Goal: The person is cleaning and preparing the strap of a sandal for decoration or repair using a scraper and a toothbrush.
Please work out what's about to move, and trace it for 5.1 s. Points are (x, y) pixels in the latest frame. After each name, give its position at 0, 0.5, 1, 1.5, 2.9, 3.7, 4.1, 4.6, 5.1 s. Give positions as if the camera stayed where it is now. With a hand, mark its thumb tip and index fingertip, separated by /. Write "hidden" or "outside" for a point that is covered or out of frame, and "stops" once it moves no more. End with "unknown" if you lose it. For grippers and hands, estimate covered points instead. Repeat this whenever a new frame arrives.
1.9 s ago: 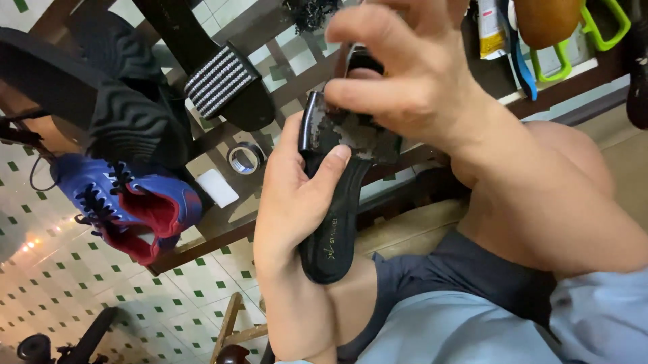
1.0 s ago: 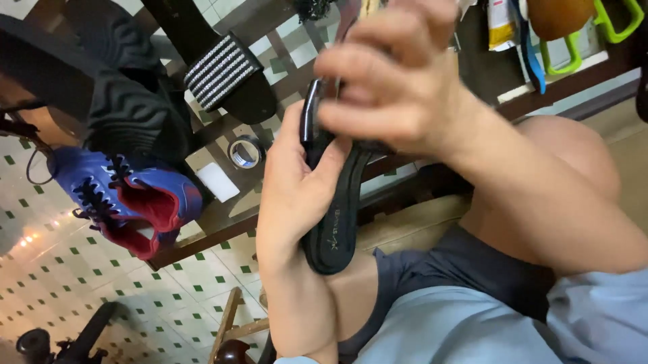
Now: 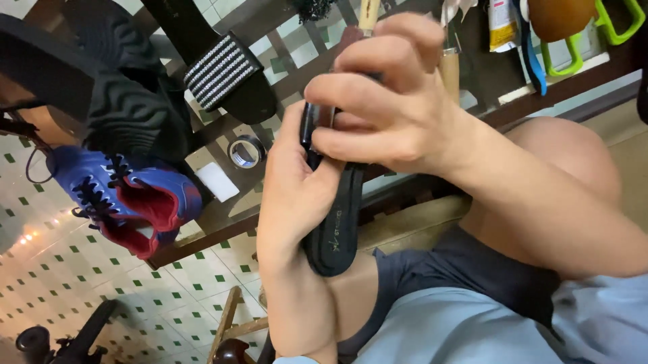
black slide sandal with peeling strap: (349, 170) (354, 151) (351, 168) (350, 152) (333, 133) (352, 144) (348, 142) (325, 127) (329, 132)
folded reddish-brown sandpaper: (339, 69) (352, 39) (343, 63) (348, 46) hidden (350, 49) (367, 21) (382, 79) (322, 88)
left hand: (336, 145)/(338, 106) (345, 141)/(336, 104) (341, 139)/(337, 99) (340, 138)/(329, 98) (325, 127)/(303, 101) (346, 137)/(332, 97) (342, 139)/(324, 104) (316, 122)/(291, 96) (317, 121)/(296, 97)
right hand: (330, 133)/(327, 135) (336, 51)/(347, 74) (329, 103)/(332, 120) (339, 68)/(343, 83) unknown

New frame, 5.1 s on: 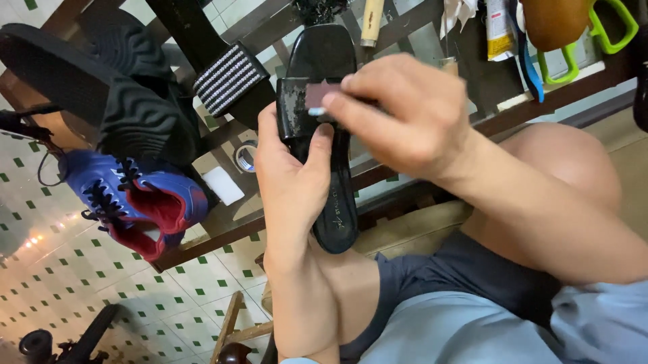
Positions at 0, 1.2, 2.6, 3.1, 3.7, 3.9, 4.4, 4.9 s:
black slide sandal with peeling strap: (332, 136) (328, 137) (347, 160) (348, 153) (348, 152) (345, 174) (348, 148) (350, 166)
folded reddish-brown sandpaper: (326, 95) hidden (335, 81) (341, 75) (340, 69) (329, 98) (348, 56) (327, 102)
left hand: (321, 126)/(301, 103) (320, 131)/(299, 105) (340, 149)/(333, 122) (338, 145)/(328, 118) (339, 145)/(327, 114) (334, 144)/(325, 110) (339, 144)/(327, 116) (339, 143)/(334, 119)

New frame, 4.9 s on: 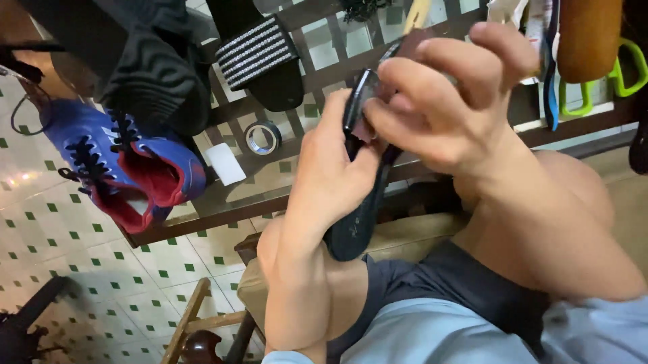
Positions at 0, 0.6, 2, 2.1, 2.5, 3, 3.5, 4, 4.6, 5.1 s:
black slide sandal with peeling strap: (379, 162) (376, 156) (388, 144) (388, 143) (377, 171) (367, 107) (369, 128) (355, 129) (334, 119) (333, 118)
folded reddish-brown sandpaper: (383, 91) (389, 95) (406, 66) (410, 71) (405, 76) (441, 21) (422, 73) (416, 108) (397, 93) (386, 93)
left hand: (372, 136)/(370, 111) (374, 132)/(366, 101) (384, 136)/(377, 102) (379, 135)/(374, 104) (383, 128)/(374, 109) (356, 112)/(335, 90) (329, 135)/(372, 112) (321, 124)/(353, 95) (304, 128)/(349, 64) (307, 120)/(351, 66)
right hand: (398, 93)/(381, 91) (370, 112)/(394, 92) (414, 41)/(408, 69) (414, 55)/(411, 74) (410, 69)/(397, 97) (458, 13)/(451, 23) (432, 75)/(427, 79) (429, 79)/(428, 100) (388, 76)/(415, 80) (394, 57)/(407, 75)

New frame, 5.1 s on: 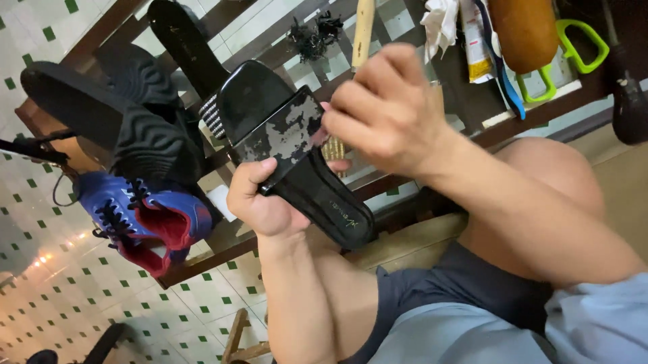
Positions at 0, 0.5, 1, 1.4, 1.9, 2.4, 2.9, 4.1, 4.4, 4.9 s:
black slide sandal with peeling strap: (292, 157) (290, 158) (308, 144) (325, 147) (324, 149) (323, 158) (320, 157) (329, 161) (326, 158) (332, 156)
folded reddish-brown sandpaper: (324, 131) (334, 111) (346, 155) (364, 131) (348, 83) (321, 133) (331, 96) (345, 69) (344, 70) (329, 113)
left hand: (267, 163)/(301, 110) (225, 149)/(287, 105) (266, 165)/(264, 127) (313, 143)/(298, 138) (309, 150)/(300, 147) (307, 155)/(298, 151) (302, 156)/(296, 153) (305, 156)/(303, 155) (306, 155)/(297, 176) (313, 153)/(307, 180)
right hand: (320, 102)/(341, 112) (334, 80)/(352, 96) (358, 160)/(356, 155) (386, 124)/(380, 127) (324, 71)/(357, 85) (313, 117)/(334, 116) (334, 75)/(340, 93) (304, 90)/(344, 80) (310, 106)/(341, 78) (306, 144)/(330, 115)

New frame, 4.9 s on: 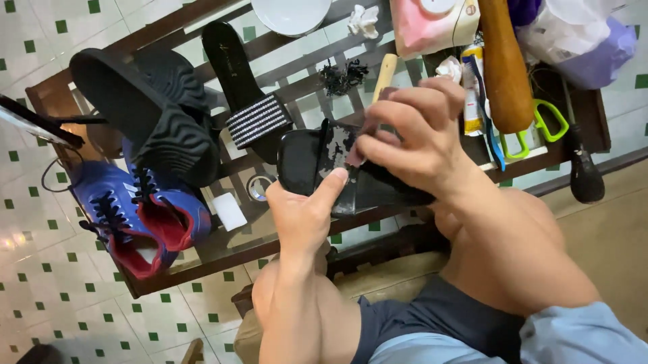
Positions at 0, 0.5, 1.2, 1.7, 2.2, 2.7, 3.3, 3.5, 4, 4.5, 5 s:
black slide sandal with peeling strap: (356, 172) (362, 176) (361, 175) (369, 177) (366, 177) (370, 181) (372, 181) (368, 178) (363, 176) (361, 174) (360, 180)
folded reddish-brown sandpaper: (367, 133) (388, 103) (389, 106) (364, 137) (374, 127) (361, 139) (389, 102) (392, 98) (378, 113) (357, 144) (348, 163)
left hand: (340, 167)/(331, 190) (341, 170)/(336, 189) (341, 170)/(337, 179) (357, 165)/(349, 165) (355, 167)/(331, 186) (357, 170)/(349, 177) (359, 172)/(355, 174) (352, 165)/(337, 165) (345, 173)/(340, 155) (347, 187)/(343, 169) (355, 181)/(342, 176)
right hand: (342, 157)/(366, 135) (357, 127)/(380, 116) (355, 122)/(384, 115) (356, 135)/(369, 136) (347, 137)/(374, 129) (357, 130)/(370, 132) (384, 85)/(385, 104) (388, 85)/(386, 101) (346, 118)/(383, 118) (347, 135)/(367, 143) (341, 149)/(360, 151)

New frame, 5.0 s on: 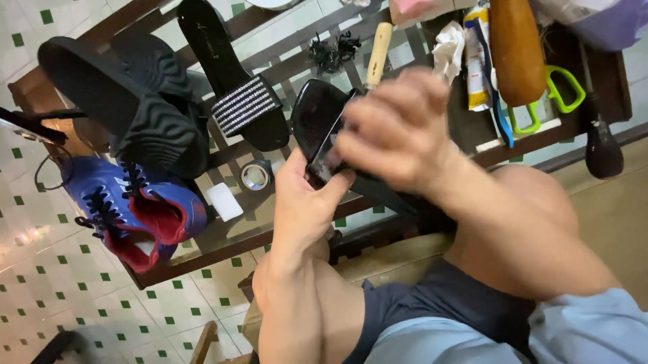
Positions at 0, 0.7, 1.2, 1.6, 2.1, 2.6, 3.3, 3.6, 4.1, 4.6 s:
black slide sandal with peeling strap: (354, 167) (357, 157) (335, 139) (361, 158) (361, 156) (344, 143) (348, 135) (343, 131) (346, 142) (348, 136)
folded reddish-brown sandpaper: (339, 150) (357, 111) (330, 172) (355, 121) (365, 96) (330, 162) (329, 165) (337, 151) (345, 121) (366, 110)
left hand: (349, 169)/(335, 163) (348, 170)/(340, 155) (337, 177)/(334, 167) (353, 171)/(344, 158) (348, 169)/(341, 149) (346, 172)/(336, 159) (351, 164)/(339, 155) (348, 163)/(337, 156) (326, 142)/(329, 139) (311, 137)/(311, 121)
right hand: (330, 135)/(351, 136) (335, 113)/(369, 118) (326, 151)/(340, 153) (333, 126)/(364, 123) (371, 76)/(378, 92) (329, 146)/(345, 136) (320, 160)/(341, 141) (341, 128)/(354, 126) (351, 114)/(351, 118) (342, 116)/(356, 110)

